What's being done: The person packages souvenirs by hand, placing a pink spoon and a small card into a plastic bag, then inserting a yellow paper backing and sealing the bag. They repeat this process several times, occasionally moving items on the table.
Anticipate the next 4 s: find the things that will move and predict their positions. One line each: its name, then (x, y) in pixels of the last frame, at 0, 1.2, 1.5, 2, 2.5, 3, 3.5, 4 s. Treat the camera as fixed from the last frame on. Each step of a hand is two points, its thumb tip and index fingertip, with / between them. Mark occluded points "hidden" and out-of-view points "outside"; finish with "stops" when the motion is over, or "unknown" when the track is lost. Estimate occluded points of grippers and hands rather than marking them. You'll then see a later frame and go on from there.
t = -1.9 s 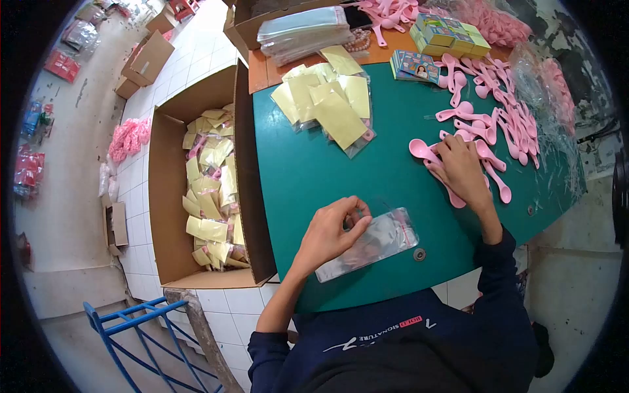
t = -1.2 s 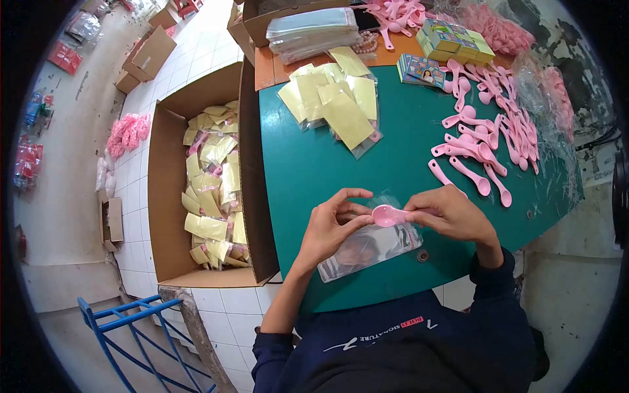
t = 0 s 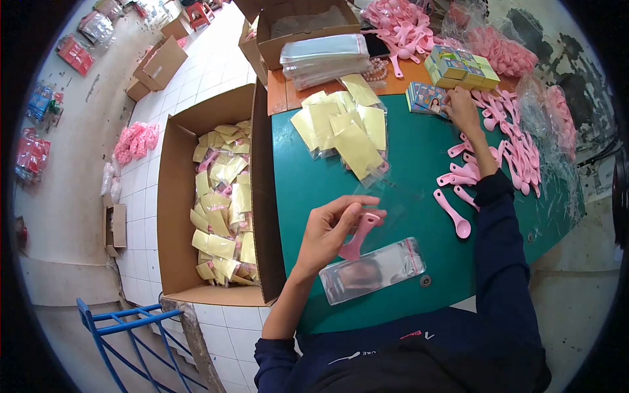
pink plastic spoon: (360, 236) (379, 255) (375, 250) (379, 251) (377, 265) (376, 276) stops
clear plastic bag: (378, 216) (385, 243) (384, 237) (384, 239) (358, 259) (359, 262) stops
picture card with yellow back: (429, 98) (392, 232) (375, 236) (373, 239) (354, 248) (355, 252) stops
left hand: (358, 201)/(375, 201) (391, 231)/(390, 201) (352, 254)/(345, 203) (350, 262)/(337, 209) (358, 291)/(336, 260) (351, 310)/(328, 280) (357, 304)/(345, 278) (355, 306)/(364, 301)
right hand: (441, 104)/(447, 96) (398, 236)/(399, 217) (398, 223)/(399, 214) (393, 235)/(394, 226) (385, 306)/(372, 285) (370, 319)/(368, 310) (461, 272)/(467, 262) (386, 297)/(379, 281)

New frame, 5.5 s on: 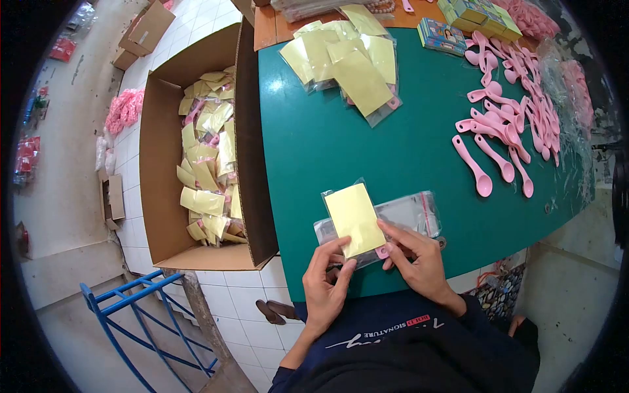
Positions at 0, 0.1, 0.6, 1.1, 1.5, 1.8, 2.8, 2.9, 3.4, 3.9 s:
clear plastic bag: (356, 223) (358, 213) (382, 56) stops
picture card with yellow back: (355, 219) (356, 209) (379, 53) stops
pink plastic spoon: (473, 165) (473, 165) (466, 161) (454, 197) (447, 194) (438, 187) (443, 181) (436, 186) (423, 200) (366, 219)
clear plastic bag: hidden hidden (395, 227) (387, 225) (375, 219) (372, 218) (375, 211) (376, 210) (384, 213) (367, 203)
left hand: (354, 263)/(346, 243) (356, 256)/(345, 226) (400, 216)/(406, 198) (393, 208)/(384, 199) (381, 209)/(364, 170) (376, 213)/(366, 175) (376, 205)/(368, 176) (375, 204)/(369, 174) (380, 201)/(392, 200) (345, 188)/(378, 189)
right hand: (389, 248)/(381, 222) (394, 235)/(388, 207) (467, 168)/(469, 150) (459, 187)/(461, 171) (470, 184)/(486, 166) (476, 178)/(483, 165) (483, 161)/(490, 146) (477, 165)/(483, 150) (445, 179)/(460, 150) (448, 19)/(459, 25)

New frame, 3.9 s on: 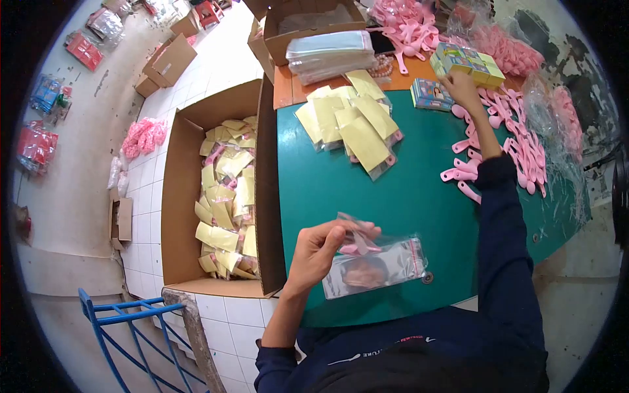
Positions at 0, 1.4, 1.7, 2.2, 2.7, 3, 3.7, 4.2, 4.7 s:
pink plastic spoon: (356, 247) (384, 245) (384, 216) (377, 229) (371, 240) (372, 240) (378, 256) (382, 266) (386, 275)
clear plastic bag: (358, 237) (390, 233) (390, 199) (369, 207) (360, 221) (362, 220) (364, 242) (365, 251) (366, 252)
picture card with yellow back: (432, 92) (393, 229) (384, 197) (361, 199) (357, 212) (358, 210) (360, 226) (362, 238) (365, 246)
left hand: (341, 224)/(368, 227) (393, 235)/(377, 186) (352, 227)/(342, 183) (351, 259)/(338, 225) (325, 281)/(314, 256) (321, 281)/(311, 258) (358, 274)/(359, 250) (356, 285)/(369, 275) (363, 292)/(359, 286)
right hand: (436, 78)/(446, 81) (400, 235)/(399, 226) (410, 203)/(423, 198) (390, 245)/(388, 219) (358, 281)/(358, 269) (356, 281)/(357, 270) (493, 210)/(491, 201) (381, 280)/(381, 270) (390, 286)/(392, 278)

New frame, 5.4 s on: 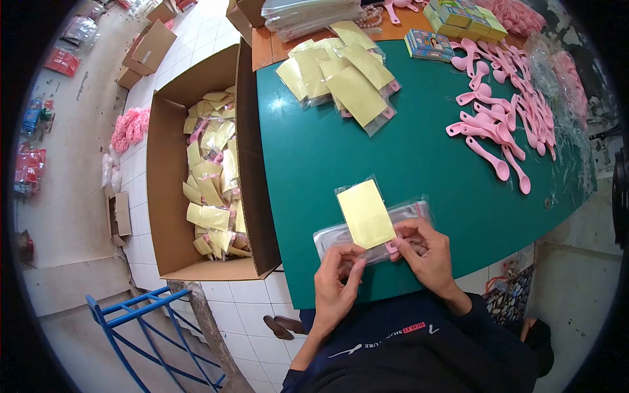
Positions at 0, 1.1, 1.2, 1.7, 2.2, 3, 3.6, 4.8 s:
pink plastic spoon: (392, 247) (331, 84) stops
clear plastic bag: (368, 219) (320, 64) stops
picture card with yellow back: (366, 213) (320, 60) stops
pink plastic spoon: (487, 157) (463, 163) (473, 161) (444, 199) (433, 199) (362, 220) (361, 218) (383, 225)
clear plastic bag: hidden (388, 237) (387, 236) (381, 232) (381, 218) (381, 206) (375, 188) (391, 216)
picture card with yellow back: hidden hidden hidden hidden (431, 43) (431, 43) (422, 43) (400, 208)
left hand: (363, 263)/(357, 248) (391, 218)/(388, 211) (390, 217)/(385, 211) (380, 214)/(376, 193) (379, 217)/(376, 188) (346, 200)/(384, 205) (348, 177)/(375, 184) (391, 207)/(388, 163)
right hand: (395, 241)/(394, 229) (469, 163)/(466, 153) (474, 163)/(475, 156) (471, 191)/(489, 176) (459, 191)/(478, 173) (437, 30)/(444, 35) (438, 40)/(438, 36) (420, 213)/(407, 197)

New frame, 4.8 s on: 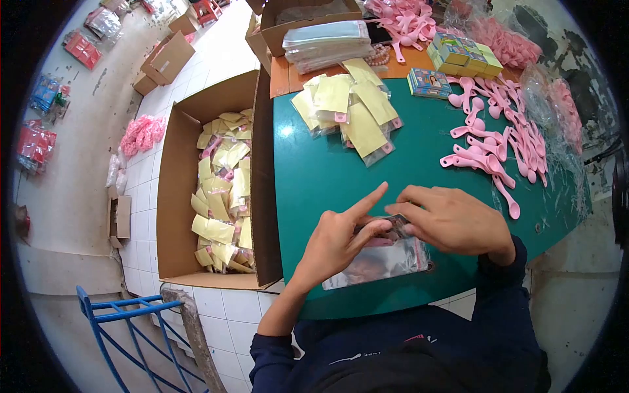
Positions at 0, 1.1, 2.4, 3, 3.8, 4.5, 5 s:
pink plastic spoon: (378, 241) (383, 231) (375, 228) (369, 242) (371, 231) (359, 235) (359, 237)
clear plastic bag: (385, 231) (391, 224) (361, 214) (357, 228) (358, 225) (346, 222) (345, 225)
picture card with yellow back: (393, 226) (386, 216) (351, 206) (351, 214) (348, 209) (343, 212) (342, 216)
left hand: (385, 224)/(385, 187) (387, 222)/(368, 170) (354, 270)/(338, 238) (352, 259)/(337, 230) (337, 264)/(346, 252) (344, 255)/(341, 252) (344, 258)/(341, 254)
right hand: (410, 228)/(399, 215) (388, 225)/(389, 213) (383, 274)/(379, 264) (379, 292)/(378, 281) (376, 252)/(380, 243) (367, 246)/(371, 232) (370, 248)/(372, 236)

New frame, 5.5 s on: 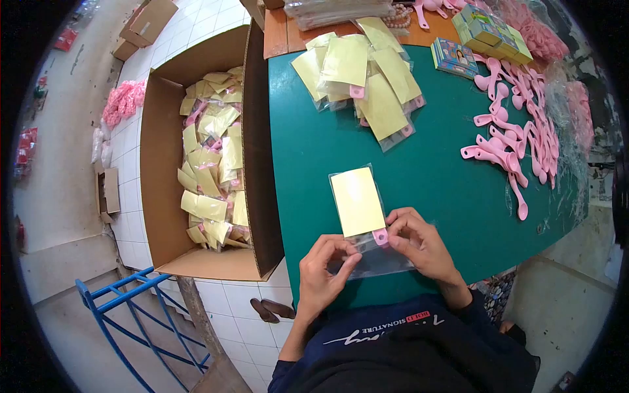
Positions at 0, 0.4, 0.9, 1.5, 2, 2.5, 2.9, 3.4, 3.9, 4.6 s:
pink plastic spoon: (380, 237) (379, 234) (397, 156) hidden hidden hidden hidden hidden hidden hidden
clear plastic bag: (359, 207) (356, 205) (346, 109) (306, 44) stops
picture card with yellow back: (357, 201) (354, 199) (341, 98) (308, 40) stops
pink plastic spoon: hidden hidden hidden (475, 174) (460, 217) (436, 222) (411, 220) (370, 232) (366, 218) (380, 228)
clear plastic bag: hidden hidden hidden (402, 252) (389, 223) (397, 222) (406, 218) (384, 213) (383, 194) (396, 216)
picture card with yellow back: hidden hidden hidden hidden hidden hidden (475, 54) (454, 57) (446, 130) (442, 223)
left hand: (357, 255)/(352, 251) (351, 243)/(339, 232) (359, 180)/(324, 129) (402, 243)/(408, 230) (389, 225)/(380, 217) (392, 230)/(386, 198) (400, 222)/(410, 221) (366, 212)/(387, 216) (374, 185)/(390, 187) (392, 209)/(395, 200)
right hand: (388, 244)/(389, 238) (387, 225)/(391, 220) (427, 169)/(433, 123) (478, 175)/(482, 168) (481, 220)/(473, 204) (458, 213)/(458, 189) (457, 252)/(448, 191) (465, 58)/(473, 55) (471, 127)/(470, 113) (457, 206)/(458, 195)

